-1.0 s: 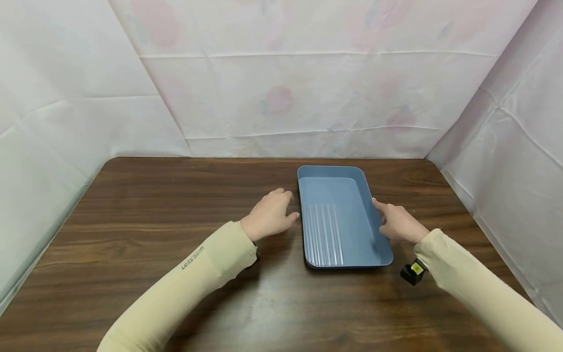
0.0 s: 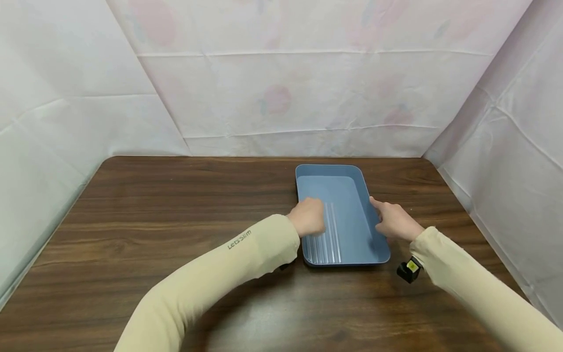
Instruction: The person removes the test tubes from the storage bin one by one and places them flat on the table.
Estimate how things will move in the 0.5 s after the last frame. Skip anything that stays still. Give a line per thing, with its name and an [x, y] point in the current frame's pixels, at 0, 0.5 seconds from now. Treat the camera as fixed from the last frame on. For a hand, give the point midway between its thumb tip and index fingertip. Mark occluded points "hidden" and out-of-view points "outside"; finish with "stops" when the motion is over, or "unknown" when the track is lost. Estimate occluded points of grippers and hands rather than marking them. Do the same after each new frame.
left hand: [307, 223] [321, 225]

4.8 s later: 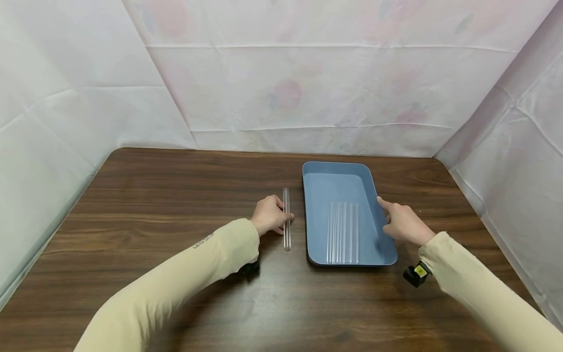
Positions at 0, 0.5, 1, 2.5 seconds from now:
clear test tube: [287, 219] [288, 221] [287, 220] [286, 201]
left hand: [281, 215] [281, 215] [280, 212] [318, 210]

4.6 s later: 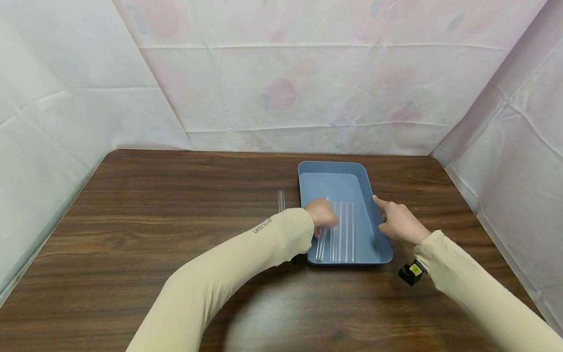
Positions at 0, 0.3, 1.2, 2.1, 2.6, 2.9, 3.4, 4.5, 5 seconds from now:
clear test tube: [323, 230] [325, 225] [319, 220] [286, 214] [268, 217] [261, 216] [260, 218] [261, 218] [262, 201]
left hand: [323, 224] [315, 202] [311, 212] [280, 203] [263, 207] [257, 207] [258, 210] [257, 209] [260, 196]

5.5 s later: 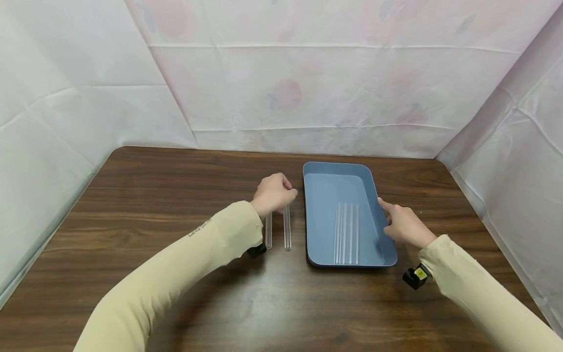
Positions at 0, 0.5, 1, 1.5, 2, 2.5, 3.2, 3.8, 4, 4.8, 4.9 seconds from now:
clear test tube: [338, 234] [338, 234] [338, 234] [338, 234] [337, 234] [336, 234] [334, 230] [331, 228] [333, 228] [324, 223] [321, 221]
left hand: [284, 191] [305, 199] [320, 211] [329, 217] [334, 223] [332, 216] [333, 219] [327, 224] [326, 226] [319, 216] [317, 215]

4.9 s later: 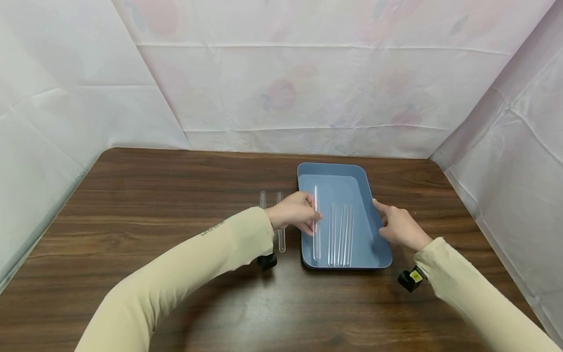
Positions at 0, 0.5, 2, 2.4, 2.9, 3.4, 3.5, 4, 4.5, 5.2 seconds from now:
clear test tube: [316, 223] [298, 219] [249, 213] [246, 214] [242, 216] [243, 219] [243, 219] stops
left hand: [312, 217] [295, 211] [243, 206] [240, 207] [237, 210] [238, 210] [238, 211] [238, 211] [235, 209] [245, 193]

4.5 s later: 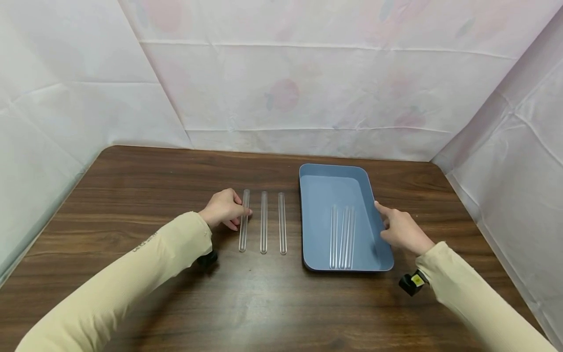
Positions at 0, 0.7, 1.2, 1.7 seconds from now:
left hand: [236, 210] [247, 193] [272, 197] [304, 207]

